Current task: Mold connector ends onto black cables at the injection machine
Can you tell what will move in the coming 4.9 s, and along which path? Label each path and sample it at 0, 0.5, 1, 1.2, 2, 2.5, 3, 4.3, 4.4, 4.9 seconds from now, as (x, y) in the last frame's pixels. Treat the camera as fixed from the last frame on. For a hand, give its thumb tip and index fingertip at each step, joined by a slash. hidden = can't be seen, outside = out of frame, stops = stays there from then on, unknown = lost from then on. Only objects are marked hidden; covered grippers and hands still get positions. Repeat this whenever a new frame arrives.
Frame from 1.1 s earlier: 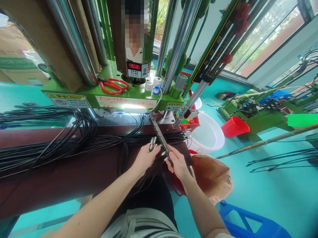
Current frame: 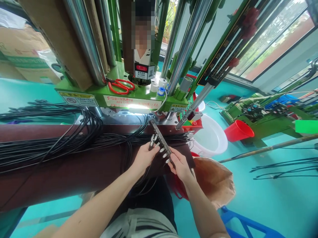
bunch of black cables with bare metal plugs: (146, 177) (146, 177) (144, 177) (146, 174) (146, 174) (146, 175) (144, 171) (144, 170) (144, 171) (150, 168)
left hand: (162, 146)/(156, 149) (160, 145)/(154, 148) (159, 143)/(156, 148) (153, 143)/(154, 143) (152, 145)/(154, 151) (152, 143)/(151, 151) (168, 169)/(168, 171) (153, 136)/(149, 143) (153, 134)/(152, 144) (158, 161)/(155, 159)

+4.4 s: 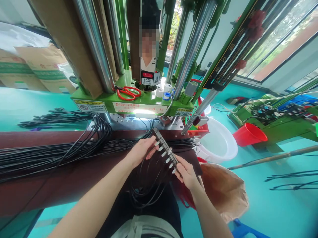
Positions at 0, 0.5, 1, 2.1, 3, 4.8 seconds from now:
long metal jig bar: (166, 148) (172, 147) (181, 153) (201, 146) (203, 168) (159, 132)
bunch of black cables with bare metal plugs: (150, 177) (156, 174) (162, 171) (171, 164) (171, 171) (151, 152)
bunch of black cables with molded ends: (148, 132) (148, 132) (148, 132) (148, 132) (148, 132) (146, 125)
left hand: (158, 140)/(157, 150) (164, 167)/(161, 165) unknown
right hand: (177, 163)/(171, 155) (181, 164)/(176, 154) (186, 168)/(183, 158) (203, 163)/(201, 153) (205, 185)/(202, 172) (145, 105)/(144, 106)

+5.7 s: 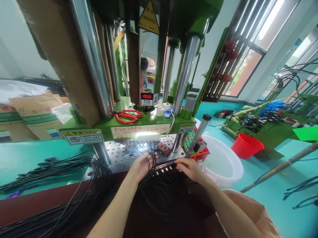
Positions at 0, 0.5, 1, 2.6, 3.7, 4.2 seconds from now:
long metal jig bar: (165, 165) (155, 168) (155, 168) (155, 168) (153, 153) (149, 142)
bunch of black cables with bare metal plugs: (161, 193) (161, 193) (161, 193) (161, 193) (163, 180) (162, 168)
bunch of black cables with molded ends: (150, 161) (149, 158) (158, 167) (90, 172) hidden hidden
long metal jig bar: hidden hidden (144, 144) (147, 163) stops
left hand: (149, 154)/(152, 152) (149, 152)/(150, 147) (155, 154)/(160, 153) unknown

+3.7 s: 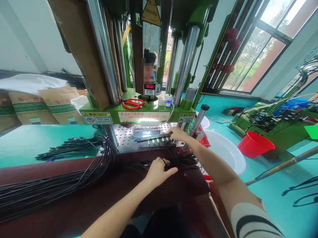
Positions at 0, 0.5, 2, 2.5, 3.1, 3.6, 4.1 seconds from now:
long metal jig bar: (154, 138) (152, 129) hidden hidden hidden hidden hidden
bunch of black cables with bare metal plugs: (161, 161) (161, 152) (153, 152) (152, 152) (152, 153) (150, 153) (148, 151)
left hand: (175, 168)/(170, 165) (167, 142)/(165, 143) unknown
right hand: (173, 137)/(168, 136) (159, 128)/(161, 129) (157, 131)/(157, 132) (157, 130)/(157, 132) (154, 129)/(153, 129) (153, 133)/(152, 132) (149, 129)/(150, 129)

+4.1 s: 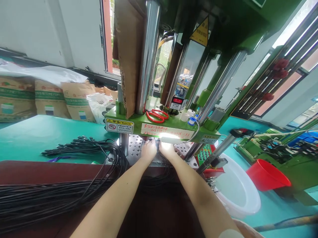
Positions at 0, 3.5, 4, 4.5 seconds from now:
right hand: (161, 142)/(162, 142) (161, 150)/(159, 145) (159, 148)/(157, 145) unknown

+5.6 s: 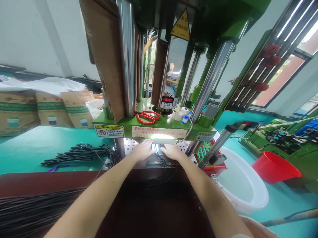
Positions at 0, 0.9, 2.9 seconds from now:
left hand: (155, 151)/(154, 143) (153, 147)/(150, 142) (143, 148)/(147, 140)
right hand: (162, 148)/(163, 146) (160, 144)/(161, 142) (166, 130)/(163, 130)

